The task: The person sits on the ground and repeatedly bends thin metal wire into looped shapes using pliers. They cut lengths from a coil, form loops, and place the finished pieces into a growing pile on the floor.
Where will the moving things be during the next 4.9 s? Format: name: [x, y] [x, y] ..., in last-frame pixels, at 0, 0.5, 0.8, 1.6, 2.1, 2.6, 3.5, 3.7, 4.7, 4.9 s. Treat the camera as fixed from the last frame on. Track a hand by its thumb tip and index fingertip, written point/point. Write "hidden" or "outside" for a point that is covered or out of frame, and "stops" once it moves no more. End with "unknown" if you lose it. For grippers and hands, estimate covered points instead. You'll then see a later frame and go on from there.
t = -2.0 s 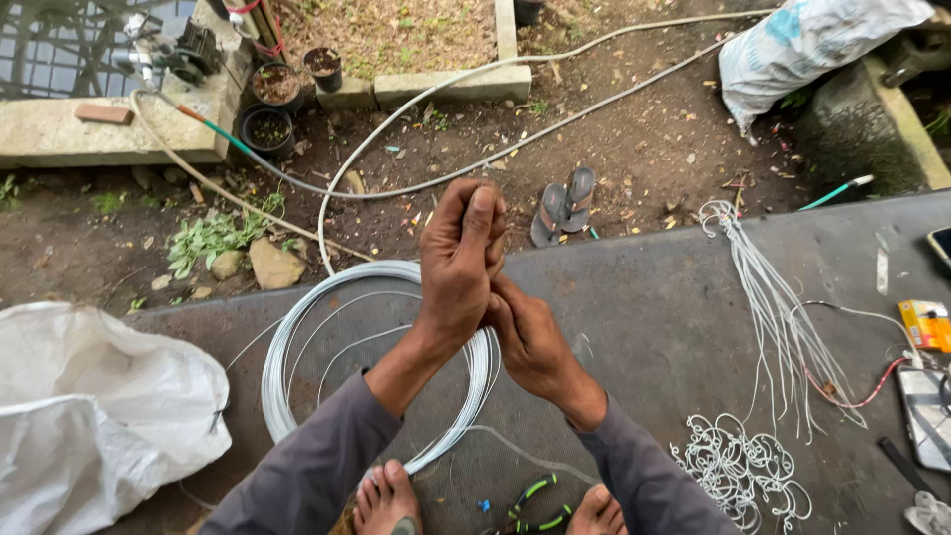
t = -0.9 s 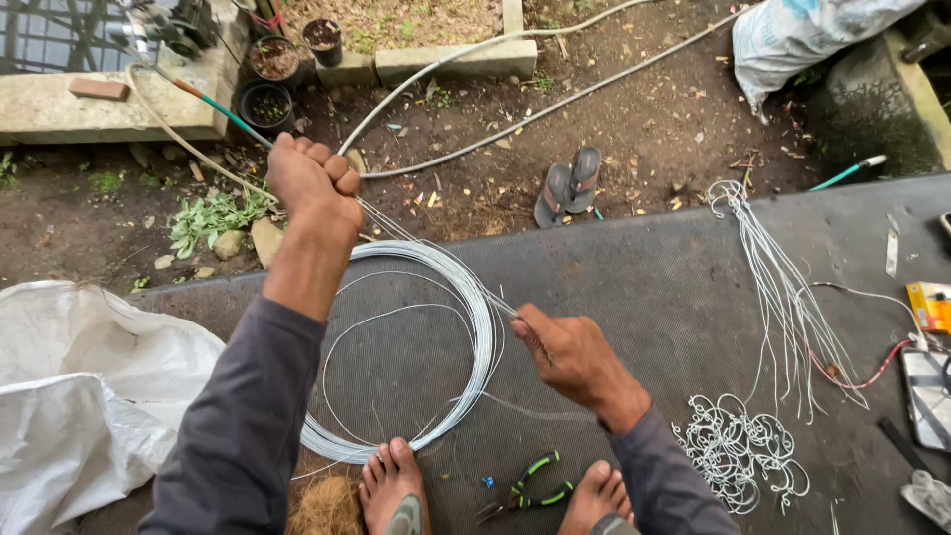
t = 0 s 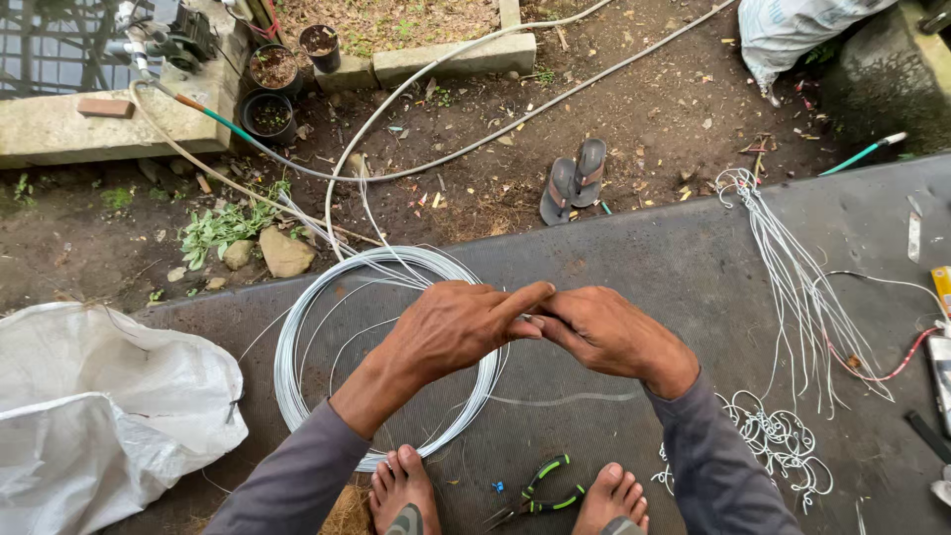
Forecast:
folded bundle of thin wire: [398, 270] [408, 301] [391, 307] [542, 280] [563, 240] [497, 255] [451, 207] [437, 207] [431, 299] [425, 322]
left hand: [531, 334]/[536, 291] [515, 320]/[530, 305] [487, 306]/[520, 279] [527, 303]/[530, 269] [558, 264]/[578, 256] [479, 123]/[500, 138] [409, 60]/[428, 66] [390, 95]/[404, 99] [481, 374]/[489, 340] [527, 348]/[534, 318]
right hand: [538, 327]/[537, 317] [540, 320]/[541, 323] [560, 297]/[561, 283] [557, 279]/[559, 256] [584, 230]/[579, 218] [512, 284]/[480, 299] [475, 333]/[455, 347] [499, 328]/[484, 344] [558, 328]/[556, 334] [546, 340]/[540, 340]

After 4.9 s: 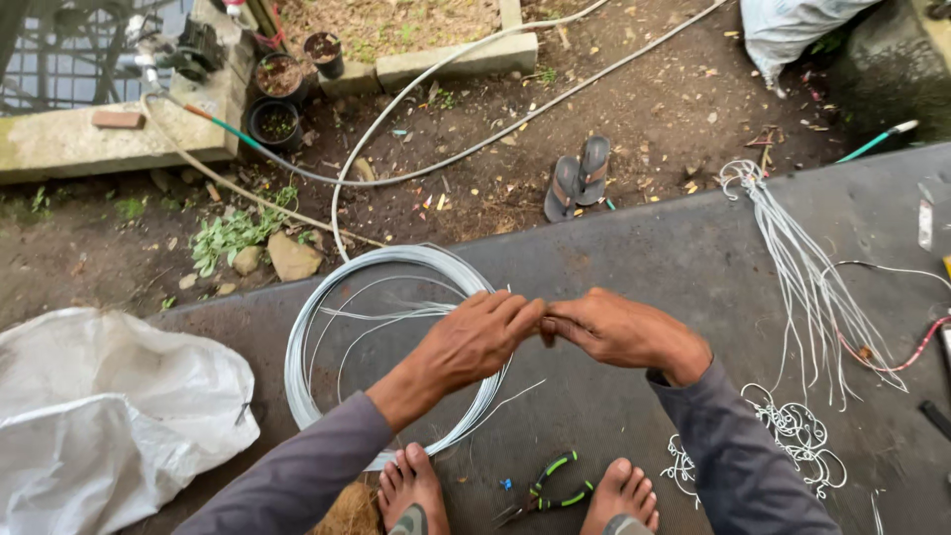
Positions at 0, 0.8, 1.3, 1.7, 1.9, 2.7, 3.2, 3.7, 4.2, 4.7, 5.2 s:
folded bundle of thin wire: [428, 311] [401, 318] [562, 282] [576, 284] [579, 287] [538, 223] [490, 306] [467, 293] [552, 307] [686, 267] [413, 278]
left hand: [532, 335]/[537, 305] [503, 306]/[535, 276] [541, 308]/[552, 276] [547, 308]/[556, 282] [552, 312]/[560, 287] [534, 239]/[537, 263] [481, 201]/[496, 218] [435, 184]/[451, 192] [441, 350]/[445, 312] [366, 457]/[383, 416] [518, 341]/[511, 325]
right hand: [550, 326]/[544, 327] [570, 293]/[574, 276] [583, 280]/[575, 270] [597, 287]/[590, 263] [585, 296]/[592, 264] [532, 305]/[527, 258] [508, 338]/[481, 356] [487, 358]/[467, 360] [557, 361]/[537, 367] [673, 317]/[650, 322] [534, 343]/[531, 354]

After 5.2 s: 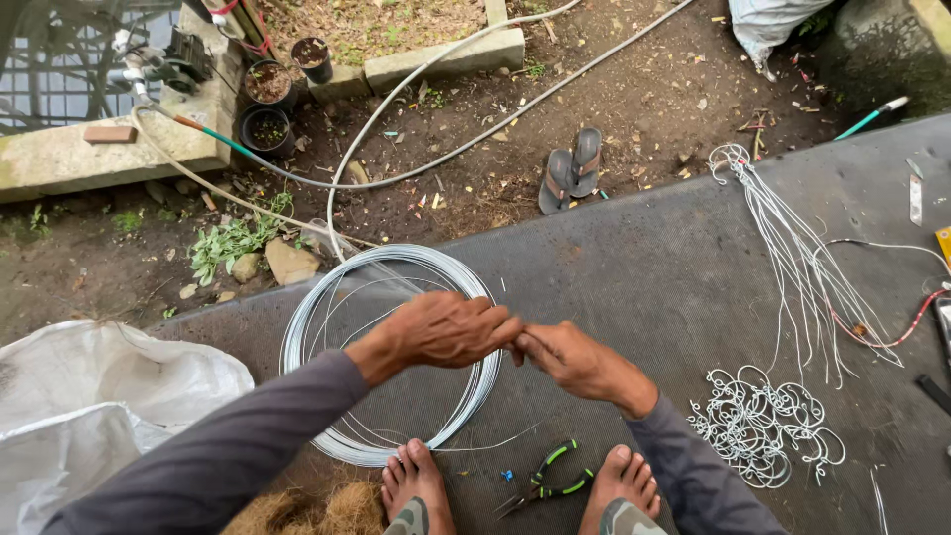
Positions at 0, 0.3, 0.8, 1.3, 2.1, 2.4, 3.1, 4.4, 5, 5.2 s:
folded bundle of thin wire: [398, 281] [388, 276] [386, 303] [414, 343] [428, 373] [430, 365] [567, 254] [465, 278] [411, 305] [411, 314]
left hand: [505, 336]/[498, 322] [471, 315]/[469, 307] [478, 331]/[499, 319] [522, 355]/[526, 345] [538, 320]/[533, 314] [552, 319]/[547, 313] [560, 263]/[569, 282] [390, 181]/[410, 177] [516, 335]/[537, 318] [506, 327]/[531, 314]
right hand: [520, 338]/[519, 348] [525, 338]/[529, 346] [533, 341]/[527, 359] [552, 347]/[550, 355] [564, 307]/[560, 298] [585, 305]/[579, 287] [580, 289]/[572, 249] [532, 375]/[529, 396] [554, 337]/[558, 364] [553, 324]/[561, 350]

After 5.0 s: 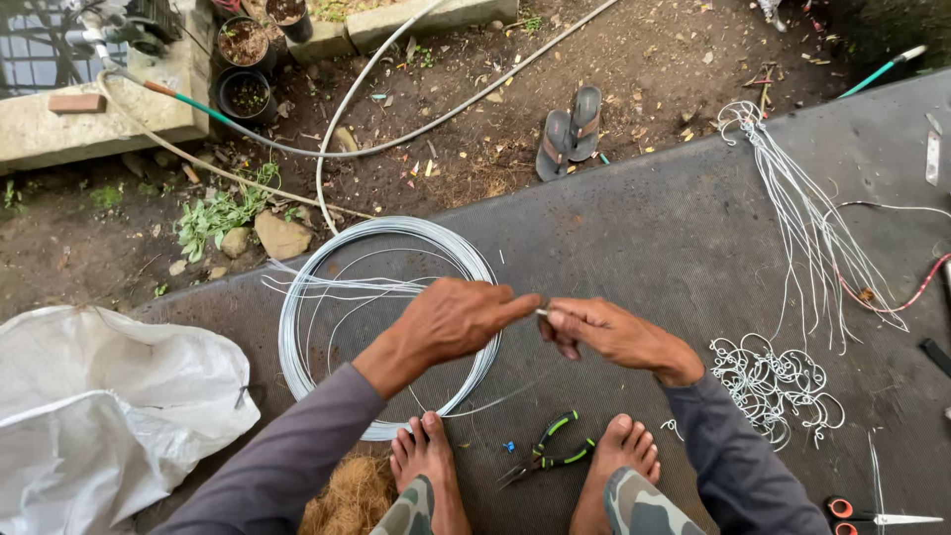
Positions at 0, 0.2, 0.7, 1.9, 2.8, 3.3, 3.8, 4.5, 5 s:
folded bundle of thin wire: [401, 288] [401, 298] [412, 302] [567, 285] [557, 300] [657, 276] [785, 203] [651, 135] [543, 189]
left hand: [512, 316]/[534, 298] [501, 308]/[528, 293] [530, 308]/[545, 297] [549, 309]/[555, 284] [492, 302]/[492, 266] [374, 444]/[397, 422] [391, 425]/[403, 408] [583, 267]/[586, 286] [541, 231]/[550, 246]
right hand: [552, 317]/[557, 343] [551, 303]/[560, 330] [566, 310]/[566, 327] [585, 280]/[584, 260] [547, 339]/[531, 354] [654, 279]/[639, 294] [797, 190]/[775, 214] [664, 124]/[621, 137] [532, 287]/[521, 260]

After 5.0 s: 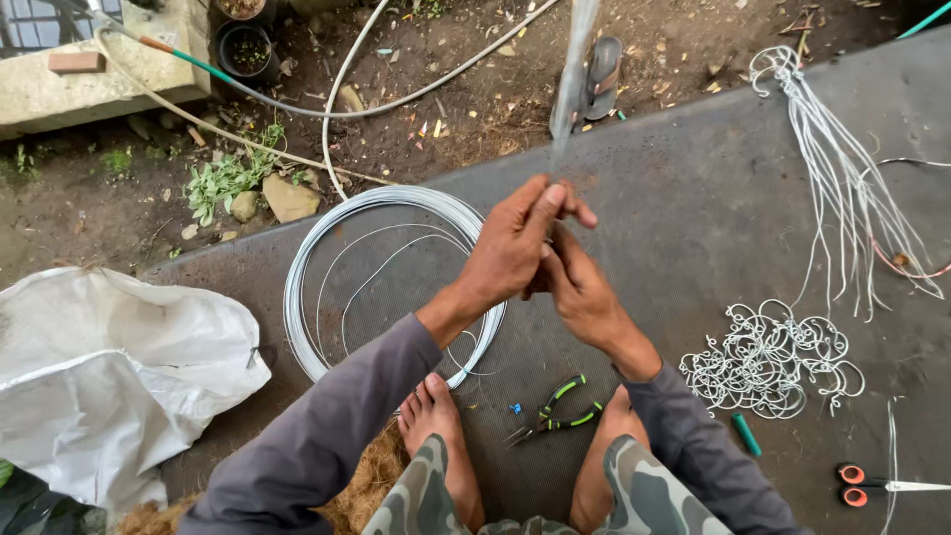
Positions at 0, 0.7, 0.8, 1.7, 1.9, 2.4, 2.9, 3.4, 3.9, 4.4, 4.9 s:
folded bundle of thin wire: [560, 149] [468, 150] [461, 183] [384, 288] [376, 286] [375, 286] [392, 300] [394, 295] [384, 304] stops
green and black pliers: [553, 415] [553, 415] [553, 415] [553, 415] [569, 383] [581, 363] [579, 293] [585, 297] [575, 327] [577, 311] [594, 314]
left hand: [557, 196]/[566, 212] [520, 228]/[493, 237] [548, 280]/[528, 260] [506, 285]/[516, 266] [491, 281]/[521, 263] [494, 275]/[514, 252] [499, 296]/[528, 269] [501, 300]/[531, 276] [495, 287]/[512, 263] [494, 285]/[509, 260] [498, 274]/[512, 252]
right hand: [545, 256]/[535, 226] [551, 279]/[541, 290] [549, 285]/[540, 292] [549, 436]/[538, 405] [562, 418]/[563, 381] [557, 370]/[538, 363] [546, 312]/[528, 319] [542, 307]/[537, 330] [540, 333]/[517, 347] [541, 327]/[554, 340] [565, 315]/[549, 335]

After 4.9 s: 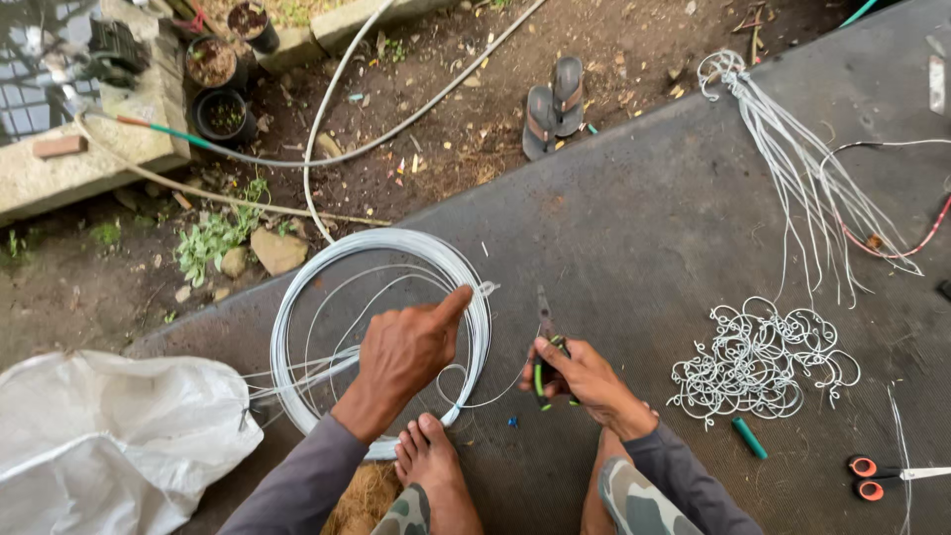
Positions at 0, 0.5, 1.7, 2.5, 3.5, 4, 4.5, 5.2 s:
folded bundle of thin wire: [342, 361] [350, 347] [350, 344] [323, 303] [338, 321] [347, 335] [359, 334] [388, 353]
green and black pliers: [548, 345] [526, 355] [536, 340] [544, 365] [539, 368] [522, 365] [534, 385] [529, 371]
left hand: [455, 312]/[467, 287] [462, 281]/[455, 274] [484, 331]/[492, 301] [466, 361]/[505, 348] [459, 365]/[491, 346] [459, 360]/[483, 336] [467, 357]/[484, 341] [463, 328]/[471, 312]
right hand: [538, 337]/[528, 357] [530, 357]/[494, 370] [526, 360]/[503, 342] [537, 389]/[513, 377] [506, 388]/[535, 407] [509, 381]/[491, 389] [529, 397]/[502, 413] [527, 369]/[502, 389]

